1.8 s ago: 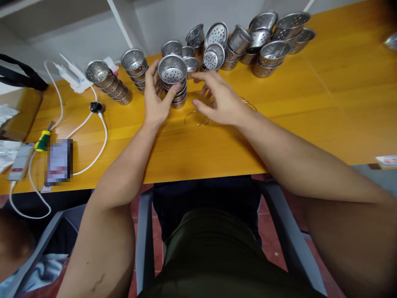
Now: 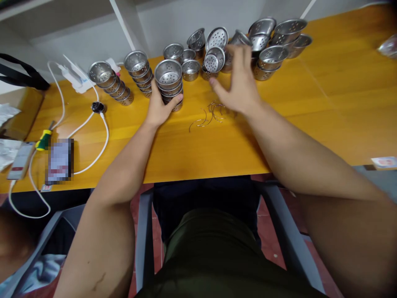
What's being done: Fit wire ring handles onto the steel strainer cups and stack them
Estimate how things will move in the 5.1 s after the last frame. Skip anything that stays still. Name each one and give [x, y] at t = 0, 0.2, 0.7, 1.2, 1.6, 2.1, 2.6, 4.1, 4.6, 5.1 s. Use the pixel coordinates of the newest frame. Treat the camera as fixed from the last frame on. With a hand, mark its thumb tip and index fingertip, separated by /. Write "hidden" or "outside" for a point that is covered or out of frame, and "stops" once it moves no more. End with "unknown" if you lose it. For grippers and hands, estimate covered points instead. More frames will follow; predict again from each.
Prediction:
tall stack of steel strainer cups: [172, 94] [171, 94] [165, 89] [165, 89] [165, 89] [165, 89] [165, 89] [165, 89] [171, 99] [171, 99]
perforated steel strainer cup: [273, 58] [271, 55] [263, 56] [197, 88] [194, 99] [190, 100] [191, 100] [165, 66] [162, 70] [162, 69]
perforated steel strainer cup: [264, 73] [262, 73] [254, 74] [259, 72] stops
left hand: [180, 99]/[170, 74] [180, 100]/[169, 75] [165, 94]/[138, 56] [203, 121]/[190, 74] [195, 124]/[194, 83] [192, 123]/[190, 87] [191, 125]/[189, 89] [168, 82]/[149, 53] [170, 83]/[148, 48] [166, 81]/[149, 46]
right hand: [185, 124]/[172, 68] [182, 122]/[168, 65] [218, 85]/[201, 48] [182, 111]/[186, 98] [198, 107]/[202, 110] [194, 123]/[197, 117] [192, 106]/[204, 105] [194, 118]/[198, 115] stops

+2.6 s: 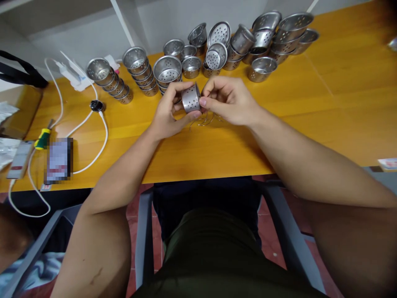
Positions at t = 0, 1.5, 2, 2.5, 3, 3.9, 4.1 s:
tall stack of steel strainer cups: [164, 87] [164, 87] [170, 97] [170, 97] [171, 97] [168, 93] [168, 93]
perforated steel strainer cup: [191, 99] [164, 62] [161, 67] stops
perforated steel strainer cup: [262, 69] [262, 69] [262, 69] [262, 69] [262, 69] [224, 73] [196, 104]
left hand: [192, 124]/[189, 87] [167, 79]/[148, 49] [170, 81]/[147, 44] [166, 78]/[148, 42] [169, 80]/[150, 44] [199, 120]/[204, 79] [205, 123]/[199, 77]
right hand: [192, 105]/[205, 103] [194, 116]/[199, 114] [194, 116]/[198, 113] [193, 116]/[197, 113] [199, 103]/[198, 103] [218, 83]/[229, 76] [198, 104]/[204, 105]

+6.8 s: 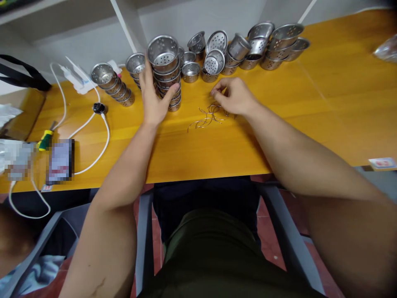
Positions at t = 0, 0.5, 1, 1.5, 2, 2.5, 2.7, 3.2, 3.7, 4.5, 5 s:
tall stack of steel strainer cups: [170, 91] [167, 76] stops
perforated steel strainer cup: [163, 54] [156, 38] stops
perforated steel strainer cup: [214, 62] [214, 62] [213, 62] [218, 52] [185, 100] [190, 103] [190, 102] [193, 100] [194, 99] [127, 50] [123, 43]
left hand: [170, 89]/[173, 77] [173, 89]/[168, 91] [176, 97]/[173, 96] [184, 106]/[183, 100] [194, 116]/[188, 90] [197, 116]/[192, 91] [198, 118]/[192, 92] [199, 115]/[195, 90] [199, 112]/[195, 89] [141, 80]/[109, 37] [126, 69]/[108, 32]
right hand: [209, 94]/[212, 96] [206, 93]/[210, 95] [215, 82]/[209, 67] [216, 70]/[210, 72] [182, 114]/[183, 104] [184, 118]/[189, 117] [182, 110]/[196, 109] [181, 103]/[199, 103] [181, 105]/[201, 103] [198, 120]/[204, 116] [197, 110]/[204, 110]

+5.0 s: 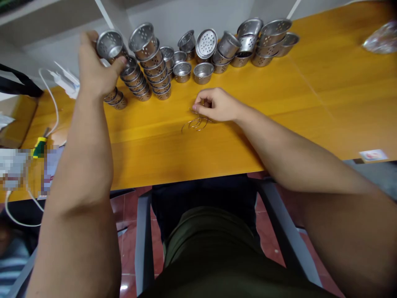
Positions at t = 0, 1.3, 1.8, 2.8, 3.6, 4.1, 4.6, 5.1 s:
perforated steel strainer cup: [112, 47] [121, 59] [121, 59] [121, 59] hidden hidden hidden hidden
perforated steel strainer cup: [203, 73] [203, 73] [201, 86] [187, 101] [121, 60] [111, 50] stops
left hand: [118, 73]/[97, 37] [110, 45]/[84, 4] [189, 114]/[186, 93] [193, 118]/[187, 82] [138, 86]/[94, 44] [127, 62]/[94, 26] [126, 70]/[85, 34] [191, 96]/[193, 75]
right hand: [190, 110]/[197, 111] [198, 87]/[205, 85] [190, 97]/[204, 96] [182, 90]/[199, 98] [187, 106]/[199, 104] [193, 107]/[196, 106] [190, 110]/[194, 108] [191, 99]/[197, 99]

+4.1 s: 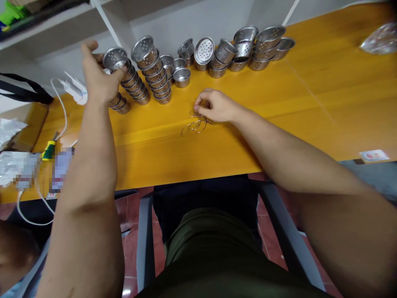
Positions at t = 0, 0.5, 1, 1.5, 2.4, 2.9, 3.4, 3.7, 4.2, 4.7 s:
perforated steel strainer cup: [182, 78] [182, 78] [180, 75] [194, 90] [189, 108] [184, 102] [127, 88] [85, 78] [91, 82] [92, 79]
left hand: [130, 70]/[101, 40] [130, 76]/[92, 46] [191, 99]/[193, 79] [191, 104]/[191, 98] [195, 123]/[190, 96] [191, 116]/[181, 90] unknown
right hand: [193, 110]/[196, 109] [191, 113]/[194, 111] [191, 103]/[197, 103] [193, 94]/[197, 93] [177, 108]/[197, 111] [194, 82]/[208, 96] [199, 108]/[200, 105] [199, 108]/[199, 106] [195, 109]/[197, 108] [192, 110]/[197, 107]

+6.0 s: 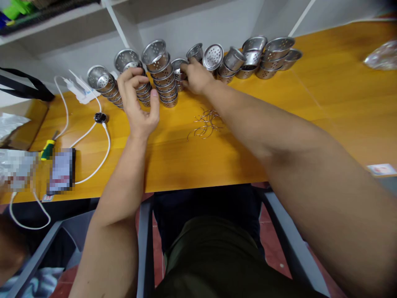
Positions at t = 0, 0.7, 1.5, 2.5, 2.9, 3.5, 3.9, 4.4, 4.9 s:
perforated steel strainer cup: [179, 67] [214, 63] [192, 109] [193, 113] [154, 83] [92, 70] [91, 69] [93, 69] [97, 68]
short stack of steel strainer cups: [180, 82] [205, 83] stops
left hand: [161, 88]/[146, 81] [162, 93]/[153, 84] [196, 129]/[191, 94] [199, 129]/[193, 102] [163, 112]/[135, 67] [99, 80]/[78, 62] [104, 66]/[79, 63] [112, 66]/[90, 63] [128, 55]/[108, 44]
right hand: [185, 84]/[181, 78] [213, 82]/[219, 75] [197, 127]/[188, 108] [185, 110]/[204, 116] [210, 85]/[219, 97] [197, 114]/[207, 114] [196, 115]/[206, 116] stops

